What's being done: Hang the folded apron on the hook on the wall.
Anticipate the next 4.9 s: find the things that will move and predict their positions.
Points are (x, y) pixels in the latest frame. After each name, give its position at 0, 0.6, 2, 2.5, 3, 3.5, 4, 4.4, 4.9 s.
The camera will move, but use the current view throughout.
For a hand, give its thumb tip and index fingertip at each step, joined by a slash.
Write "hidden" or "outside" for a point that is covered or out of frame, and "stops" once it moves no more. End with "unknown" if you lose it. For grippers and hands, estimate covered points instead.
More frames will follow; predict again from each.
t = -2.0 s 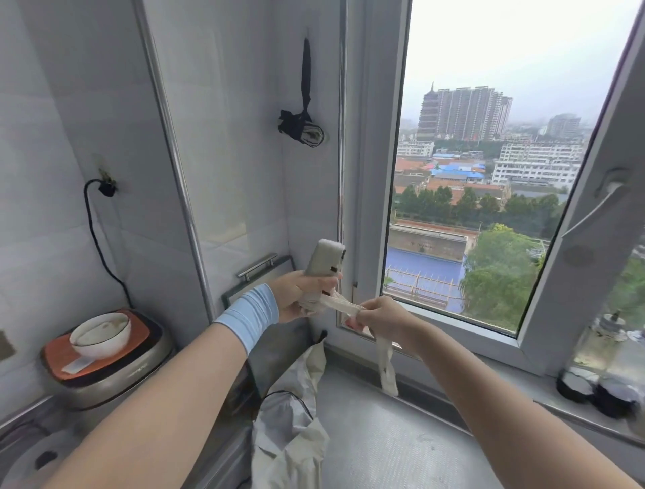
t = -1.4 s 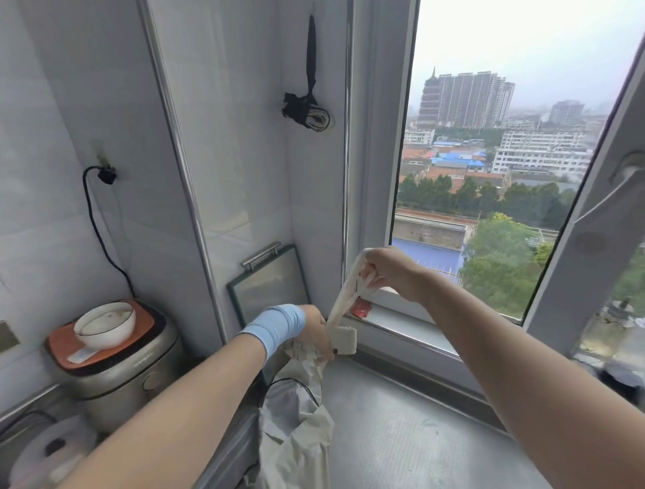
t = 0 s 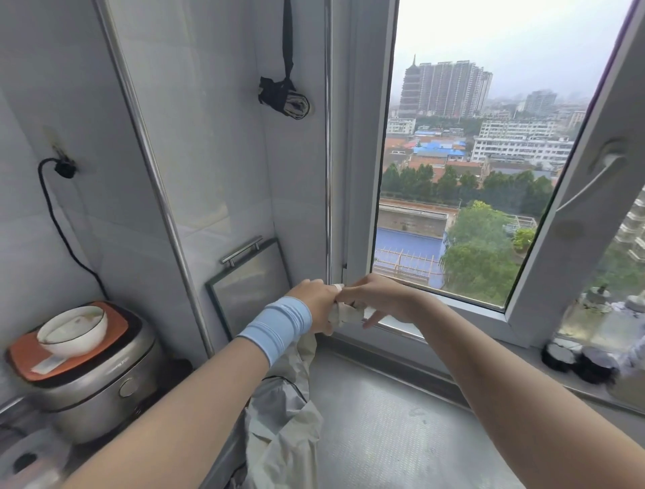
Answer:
rolled cream apron with cream straps: (345, 312) (326, 308) (336, 296) (334, 299) (328, 300) (317, 299) (273, 261) (270, 190) (282, 68)
left hand: (333, 329)/(342, 287) (329, 289)/(317, 289) (334, 273)/(338, 275) (342, 272)/(329, 279) (337, 302)/(329, 281) (316, 298)/(306, 303) (261, 226)/(269, 237) (254, 155)/(261, 169) (273, 26)/(280, 30)
right hand: (337, 301)/(339, 308) (334, 286)/(333, 299) (352, 275)/(345, 262) (343, 263)/(339, 272) (329, 257)/(331, 269) (306, 242)/(317, 256) (268, 213)/(274, 227) (275, 152)/(273, 163) (293, 14)/(288, 15)

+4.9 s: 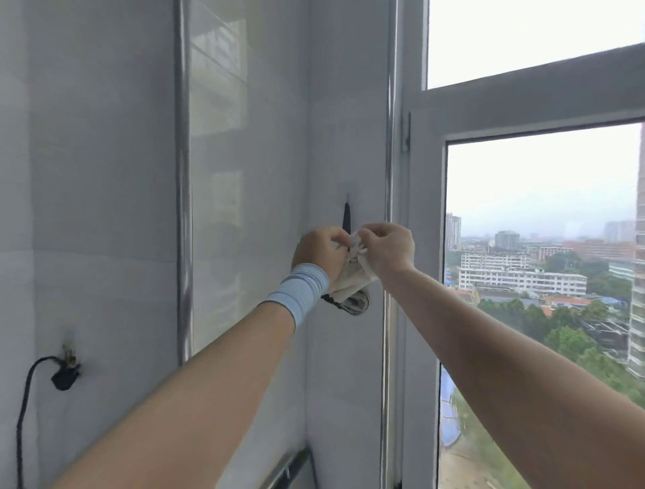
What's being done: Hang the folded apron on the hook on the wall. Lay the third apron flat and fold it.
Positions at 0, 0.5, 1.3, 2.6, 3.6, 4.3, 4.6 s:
rolled cream apron with cream straps: (352, 274) (342, 234) (336, 253) hidden hidden hidden hidden
left hand: (346, 241)/(352, 243) (341, 203)/(348, 208) (333, 255)/(326, 236) outside outside outside outside
right hand: (364, 229)/(359, 229) (361, 202)/(355, 208) (351, 244)/(356, 239) outside outside outside outside

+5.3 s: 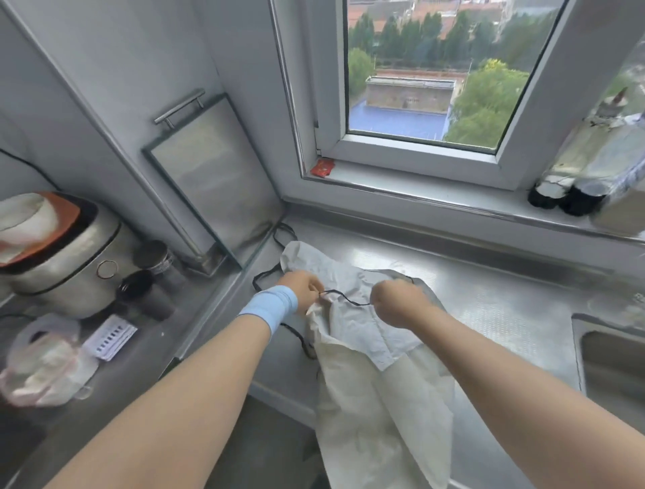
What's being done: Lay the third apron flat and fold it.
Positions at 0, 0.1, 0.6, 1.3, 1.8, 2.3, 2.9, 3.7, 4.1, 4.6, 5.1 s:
beige printed apron with black straps: (373, 358) (371, 352) (346, 321) (353, 330) (367, 343) (315, 350) (372, 283) (342, 299) (341, 301) (344, 306) (345, 307)
left hand: (313, 293)/(323, 294) (300, 274)/(309, 274) (286, 257)/(282, 261) (301, 236)/(301, 236) (265, 152)/(288, 132) (182, 98)/(205, 100) (331, 177)/(318, 121) (320, 286)/(320, 266) (325, 309)/(315, 303) (329, 287)/(333, 293) (312, 260)/(327, 262)
right hand: (385, 301)/(378, 308) (361, 273)/(347, 276) (308, 248)/(308, 233) (332, 243)/(322, 211) (382, 166)/(379, 127) (377, 157)/(408, 159) (388, 171)/(403, 155) (361, 280)/(355, 258) (362, 316)/(358, 305) (412, 326)/(417, 331) (363, 289)/(360, 291)

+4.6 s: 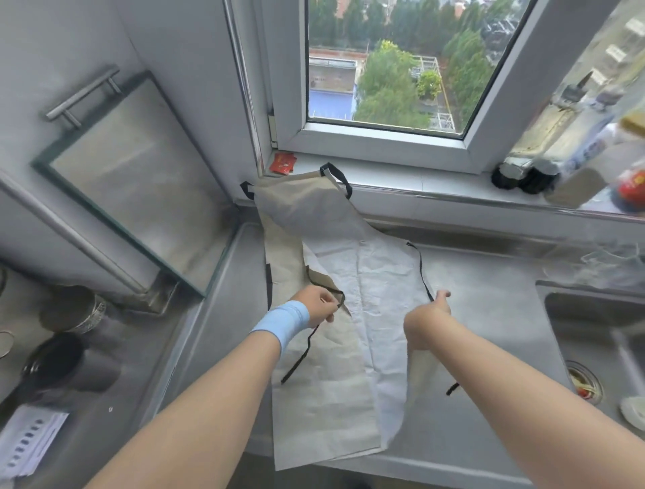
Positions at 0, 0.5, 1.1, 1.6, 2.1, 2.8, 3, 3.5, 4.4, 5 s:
beige printed apron with black straps: (348, 323) (346, 322) (345, 304) (365, 313) (360, 320) (339, 338) (321, 335) (304, 323) (308, 287) (311, 279)
left hand: (330, 306)/(336, 311) (298, 275)/(314, 274) (313, 268)/(317, 251) (340, 276)/(345, 257) (379, 381)/(375, 362) (369, 343)/(354, 345) (300, 377)/(303, 371) (269, 341)/(266, 342) (284, 249)/(288, 249) (326, 222)/(322, 223)
right hand: (425, 331)/(425, 333) (361, 298)/(359, 301) (361, 260)/(353, 255) (395, 292)/(377, 277) (451, 396)/(476, 376) (360, 412)/(359, 400) (341, 354)/(335, 363) (339, 333)/(326, 330) (359, 246)/(354, 242) (330, 246)/(319, 237)

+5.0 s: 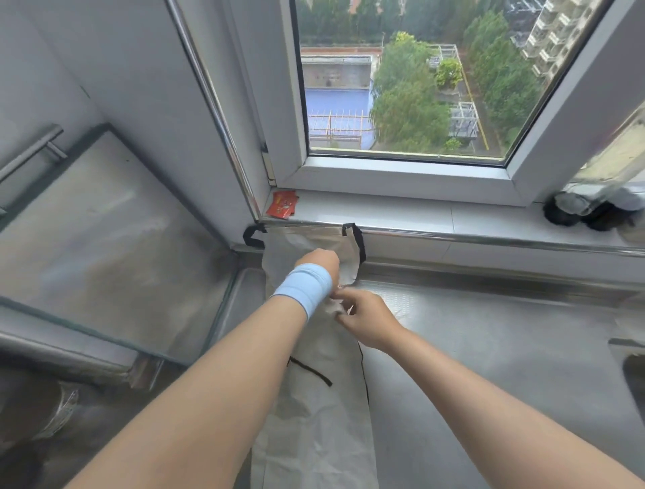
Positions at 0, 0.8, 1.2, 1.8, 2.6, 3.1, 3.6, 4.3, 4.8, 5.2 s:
beige printed apron with black straps: (317, 358) (343, 374) (343, 362) (330, 361) (324, 405) (328, 418) (327, 427) outside (370, 452) (356, 401)
left hand: (334, 281)/(330, 281) (336, 329)/(341, 320) (342, 321)/(345, 297) (291, 348)/(294, 339) (295, 402)/(300, 381) (291, 470)/(311, 450) outside outside (340, 460)/(346, 431) (342, 410)/(340, 367)
right hand: (340, 313)/(326, 301) (379, 322)/(360, 301) (361, 313)/(347, 317) (329, 352)/(325, 327) (328, 387)/(321, 383) (358, 478)/(335, 431) outside outside (430, 431)/(409, 425) (396, 367)/(401, 342)

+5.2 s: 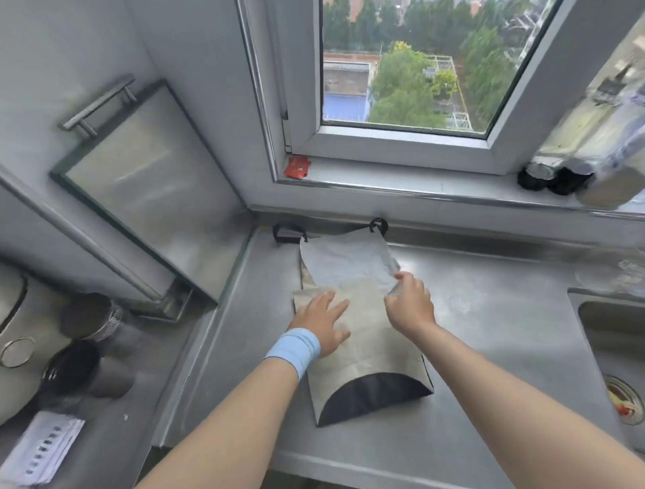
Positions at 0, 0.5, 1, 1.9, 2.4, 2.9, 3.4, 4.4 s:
beige printed apron with black straps: (358, 323) (360, 320) (363, 322) (379, 338) (361, 309) (349, 306) (345, 302) (357, 302)
left hand: (346, 326)/(345, 297) (356, 346)/(365, 318) (365, 381)/(354, 352) (362, 365)/(335, 373) (315, 285)/(314, 271) (346, 308)/(341, 279) (338, 304)/(329, 276) (328, 303)/(332, 279)
right hand: (392, 295)/(396, 278) (387, 346)/(382, 316) (407, 411)/(386, 370) (429, 367)/(441, 365) (383, 269)/(379, 268) (358, 285)/(353, 271) (362, 323)/(354, 297) (384, 284)/(393, 289)

